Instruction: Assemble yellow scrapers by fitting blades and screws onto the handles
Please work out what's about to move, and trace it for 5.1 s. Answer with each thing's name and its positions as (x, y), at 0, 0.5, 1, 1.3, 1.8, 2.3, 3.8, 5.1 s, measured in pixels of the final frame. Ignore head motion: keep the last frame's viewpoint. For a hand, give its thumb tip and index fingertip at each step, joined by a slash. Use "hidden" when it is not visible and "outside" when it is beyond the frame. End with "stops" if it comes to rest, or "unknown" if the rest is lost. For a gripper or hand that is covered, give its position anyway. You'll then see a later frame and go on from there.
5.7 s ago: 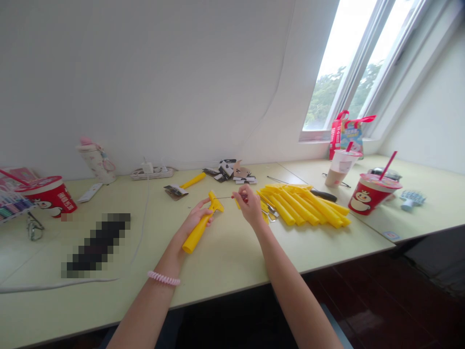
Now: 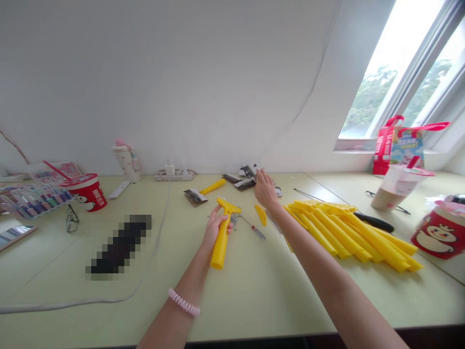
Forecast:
yellow scraper: (222, 236) (216, 232) (221, 221) (228, 220) (268, 243) (282, 255) (228, 191) (213, 189)
black and white cardboard sleeve: (247, 183) (265, 197) (265, 228) (243, 242) (258, 234) (259, 233) (210, 209) (198, 194)
left hand: (229, 215)/(222, 203) (221, 210)/(217, 199) (212, 207)/(215, 200) (223, 210)/(222, 204) (246, 225)/(244, 210) (248, 229)/(254, 219) (211, 208)/(206, 206) (207, 202)/(201, 197)
right hand: (259, 185)/(254, 173) (282, 196)/(279, 200) (275, 219)/(272, 223) (261, 227)/(254, 226) (273, 220)/(267, 220) (275, 220)/(269, 220) (286, 214)/(281, 204) (271, 227)/(264, 228)

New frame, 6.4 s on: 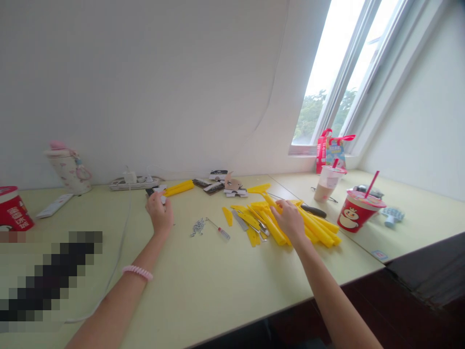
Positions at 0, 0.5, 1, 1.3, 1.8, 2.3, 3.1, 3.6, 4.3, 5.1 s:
yellow scraper handle: (270, 201) (197, 232) (202, 244) (199, 244) (199, 245) (199, 248) (200, 250) (201, 253) (200, 261) (198, 265)
metal scraper blade: (240, 221) (240, 221) (240, 221) (240, 216) (241, 209) (242, 201) (227, 214) (214, 212) (211, 220) (212, 218)
left hand: (167, 199)/(167, 192) (188, 208)/(190, 214) (201, 216)/(200, 220) (197, 217)/(198, 220) (199, 218)/(199, 221) (201, 218)/(202, 224) (206, 219)/(208, 222) (206, 218)/(210, 220) (212, 221)/(214, 228) (215, 222)/(219, 230)
right hand: (273, 206)/(274, 205) (211, 224)/(210, 226) (244, 214)/(242, 210) (236, 218)/(238, 215) (241, 215)/(240, 213) (241, 203)/(240, 204) (232, 206)/(232, 207) (225, 209)/(229, 212) (217, 222)/(212, 225) (217, 222)/(214, 220)

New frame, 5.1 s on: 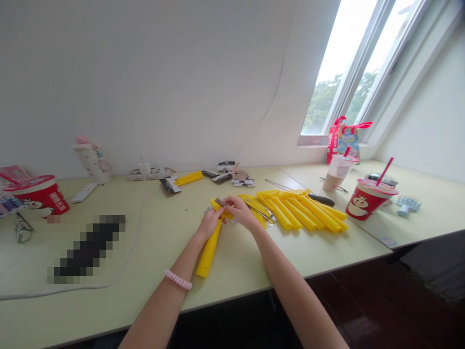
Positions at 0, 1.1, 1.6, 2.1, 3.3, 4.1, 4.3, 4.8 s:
yellow clamp plate: hidden hidden hidden hidden hidden (238, 195) (217, 206) (214, 206)
left hand: (224, 207)/(227, 214) (222, 205)/(224, 215) (207, 199)/(208, 204) (207, 199)/(208, 204) (207, 202)/(208, 210) stops
right hand: (226, 207)/(223, 205) (223, 208)/(221, 208) (226, 202)/(225, 204) (223, 204)/(225, 208) (258, 205)/(256, 204) (245, 194)/(244, 188) (226, 202)/(226, 199) (223, 206)/(221, 206)

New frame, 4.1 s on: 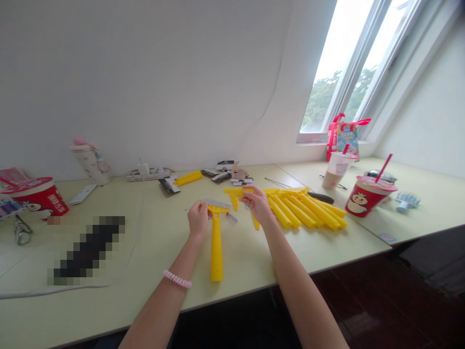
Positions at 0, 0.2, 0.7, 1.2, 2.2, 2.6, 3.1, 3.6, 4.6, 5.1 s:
yellow scraper handle: (217, 242) (217, 244) (216, 243) (214, 244) (216, 241) (213, 240) (211, 240) (209, 235) (204, 230) (207, 238)
yellow clamp plate: (237, 194) (217, 205) (214, 205) (216, 205) (220, 205) (218, 204) (217, 204) (210, 200) (199, 199) (214, 204)
left hand: (207, 203)/(208, 210) (206, 205)/(208, 209) (205, 203)/(207, 210) (206, 202)/(209, 208) (216, 199)/(220, 206) (223, 204)/(223, 207) (223, 204)/(222, 207) (213, 201)/(211, 204) (202, 200)/(201, 202) (219, 205)/(218, 208)
right hand: (244, 193)/(243, 187) (226, 202)/(225, 198) (222, 206)/(221, 205) (222, 206)/(222, 206) (224, 204)/(226, 203) (224, 204)/(226, 204) (224, 204)/(225, 203) (228, 201)/(225, 198) (218, 208)/(216, 212) (223, 207)/(222, 208)

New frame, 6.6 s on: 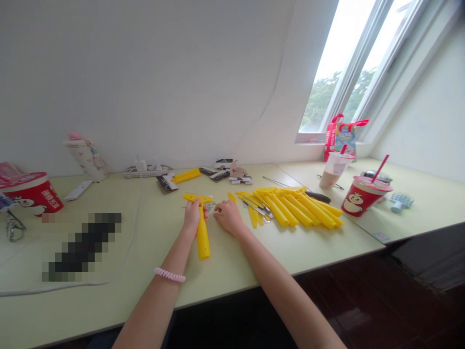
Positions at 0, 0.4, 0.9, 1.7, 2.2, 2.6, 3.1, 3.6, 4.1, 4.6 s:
yellow scraper handle: (202, 230) (202, 231) (208, 243) (207, 240) (210, 238) (214, 233) (215, 232) (224, 215) (203, 217) (196, 217)
yellow clamp plate: (198, 198) (203, 199) (221, 208) (224, 209) (228, 210) (232, 212) (231, 210) (231, 206) (208, 185) (201, 187)
left hand: (201, 199)/(199, 201) (206, 200)/(204, 202) (227, 208)/(229, 212) (226, 208)/(226, 218) (224, 208)/(217, 200) (230, 225)/(235, 208) (223, 227)/(236, 215) (220, 225)/(235, 213) (210, 207)/(209, 187) (204, 201)/(196, 186)
right hand: (217, 213)/(215, 214) (224, 208)/(221, 210) (222, 205)/(220, 207) (226, 207)/(230, 213) (230, 208)/(238, 211) (234, 207)/(240, 210) (234, 207)/(238, 211) (233, 204)/(234, 208) (223, 201)/(219, 203) (218, 201)/(214, 202)

